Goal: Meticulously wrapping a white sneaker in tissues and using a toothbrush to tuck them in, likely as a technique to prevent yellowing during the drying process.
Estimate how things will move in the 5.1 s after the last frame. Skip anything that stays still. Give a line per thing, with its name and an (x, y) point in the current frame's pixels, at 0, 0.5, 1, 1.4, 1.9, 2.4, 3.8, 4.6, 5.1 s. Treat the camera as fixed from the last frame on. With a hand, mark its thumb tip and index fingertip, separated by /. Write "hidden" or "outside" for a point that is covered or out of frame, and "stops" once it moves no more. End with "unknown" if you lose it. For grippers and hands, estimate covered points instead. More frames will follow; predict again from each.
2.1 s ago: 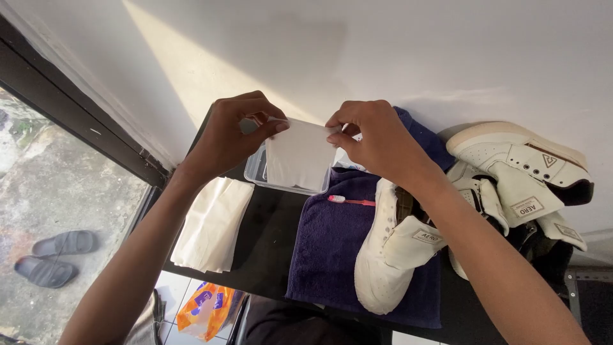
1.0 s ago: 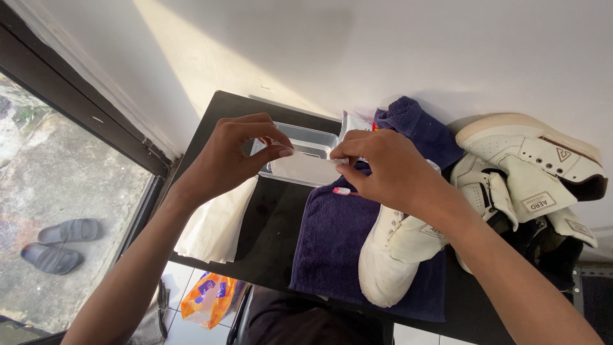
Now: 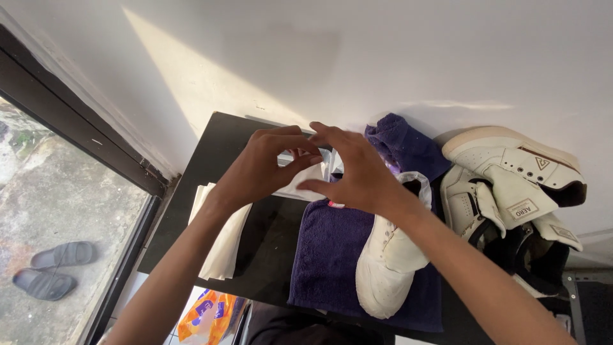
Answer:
wet white tissue: (307, 174) (308, 174) (308, 176) (311, 167) (355, 175) (438, 276) (424, 234) stops
left hand: (316, 160)/(322, 157) (320, 151)/(326, 148) (320, 150)/(329, 139) (317, 131)/(313, 118) (346, 190)/(334, 190) (395, 279)/(390, 263) (382, 250)/(382, 243) (421, 228)/(421, 222) (421, 227)/(416, 233)
right hand: (301, 191)/(309, 127) (299, 178)/(317, 117) (333, 170)/(318, 130) (340, 144)/(322, 160) (359, 176)/(354, 162) (458, 267)/(460, 260) (440, 215)/(427, 207) (441, 218)/(424, 206) (443, 223)/(426, 211)

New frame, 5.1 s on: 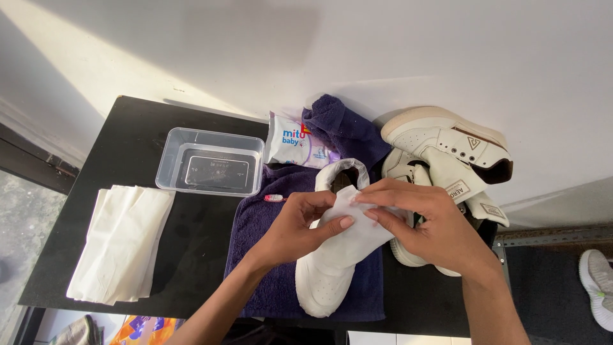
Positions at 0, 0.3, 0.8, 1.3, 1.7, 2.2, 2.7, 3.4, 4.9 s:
wet white tissue: (351, 230) (352, 228) (353, 236) (393, 296) (361, 302) (365, 262) (361, 245) (362, 227) (358, 246)
left hand: (351, 220)/(346, 226) (350, 221)/(340, 229) (363, 229)/(356, 225) (366, 288)/(369, 286) (329, 267)/(339, 269) (341, 233)/(350, 233) (342, 211)/(351, 212) (349, 197)/(351, 201) (337, 211)/(352, 228)
right hand: (371, 215)/(352, 202) (372, 217)/(353, 203) (379, 238)/(363, 223) (402, 299)/(400, 254) (394, 299)/(394, 280) (403, 249)/(402, 238) (390, 227)/(392, 216) (392, 219)/(391, 207) (384, 229)/(367, 222)

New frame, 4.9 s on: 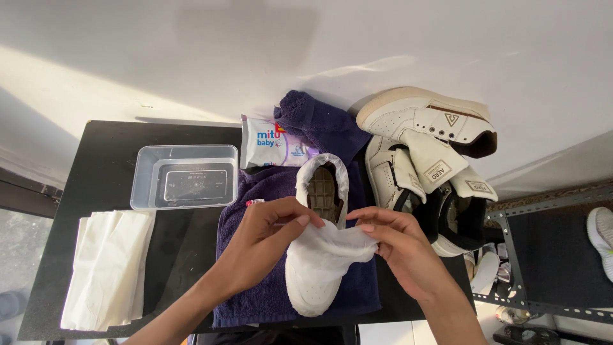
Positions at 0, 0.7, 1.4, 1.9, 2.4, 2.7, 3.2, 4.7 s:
wet white tissue: (330, 249) (329, 240) (324, 241) (325, 241) (326, 237) (325, 236) (325, 230) (333, 248)
left hand: (304, 216)/(324, 230) (308, 250)/(307, 227) (294, 261)/(292, 238) (291, 258)/(293, 241) (268, 243)/(275, 236) (287, 258)/(296, 278) (291, 244)/(292, 266) (304, 254)/(306, 253)
right hand: (362, 225)/(346, 219) (353, 262)/(357, 239) (341, 275)/(355, 251) (343, 273)/(358, 249) (380, 264)/(380, 252) (360, 277)/(345, 271) (356, 262)/(345, 261) (350, 264)/(352, 249)

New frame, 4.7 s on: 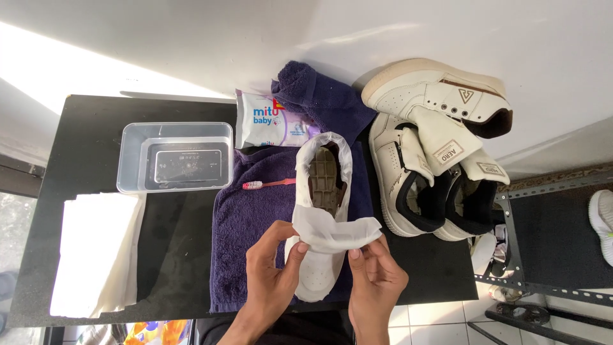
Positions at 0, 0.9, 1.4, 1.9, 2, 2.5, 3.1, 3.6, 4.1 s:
wet white tissue: (335, 233) (344, 251) (344, 249) (332, 260) (336, 262) (340, 249) (338, 257) (337, 254) (336, 249)
left hand: (305, 240)/(306, 238) (335, 263)/(333, 240) (339, 284)/(332, 238) (331, 264)/(339, 245) (333, 262)/(338, 248) (314, 248)/(322, 236) (316, 236)/(319, 238) (275, 211)/(282, 209) (323, 249)/(321, 238)
right hand: (352, 249)/(355, 233) (383, 259)/(368, 219) (396, 296)/(399, 212) (337, 274)/(340, 252) (340, 270)/(343, 253) (362, 261)/(367, 233) (367, 259)/(367, 238) (367, 258)/(371, 235) (354, 259)/(367, 235)

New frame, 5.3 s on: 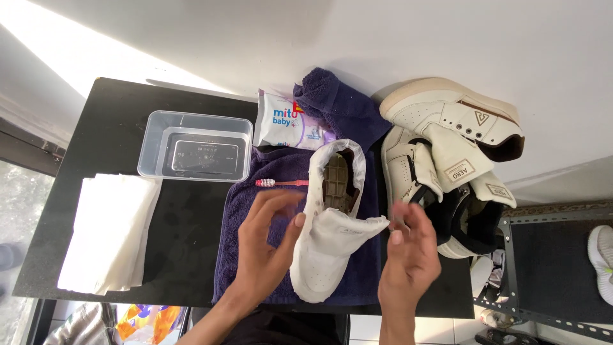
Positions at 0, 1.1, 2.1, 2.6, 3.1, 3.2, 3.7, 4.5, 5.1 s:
wet white tissue: (345, 231) (340, 223) (340, 220) (339, 218) (348, 232) (349, 236) (338, 307) (329, 319) (327, 318)
left hand: (302, 214)/(304, 199) (316, 251)/(306, 225) (295, 247)/(301, 259) (311, 239)/(307, 227) (320, 238)/(319, 234) (322, 243)/(321, 240) (305, 282)/(317, 275) (306, 264)/(309, 263) (313, 265)/(314, 250)
right hand: (398, 233)/(414, 208) (344, 256)/(352, 249) (398, 237)/(364, 252) (370, 241)/(369, 235) (354, 247)/(359, 239) (355, 250)/(359, 243) (363, 283)/(355, 280) (353, 269)/(346, 272) (346, 271)/(345, 269)

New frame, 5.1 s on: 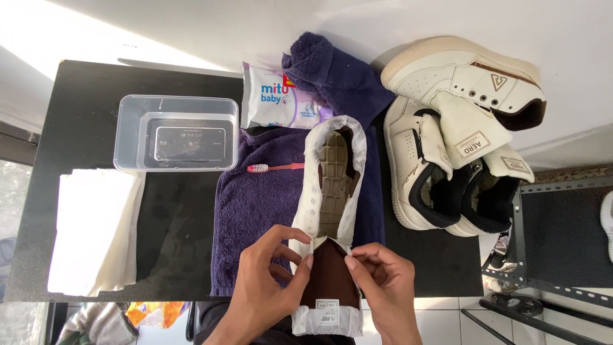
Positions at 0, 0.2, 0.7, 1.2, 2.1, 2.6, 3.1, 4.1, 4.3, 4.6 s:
left hand: (310, 258)/(311, 243) (307, 260)/(314, 248) (306, 261)/(312, 256) (304, 260)/(308, 254) (312, 265)/(327, 262) (315, 249)/(319, 240) (317, 252)/(331, 246) stops
right hand: (347, 259)/(346, 258) (347, 259)/(346, 258) (338, 243)/(309, 228) (325, 235)/(319, 233) (332, 248)/(327, 241) (326, 251)/(325, 246) (360, 253)/(353, 250) (340, 250)/(334, 244) (342, 251)/(338, 243) (350, 253)/(349, 242)

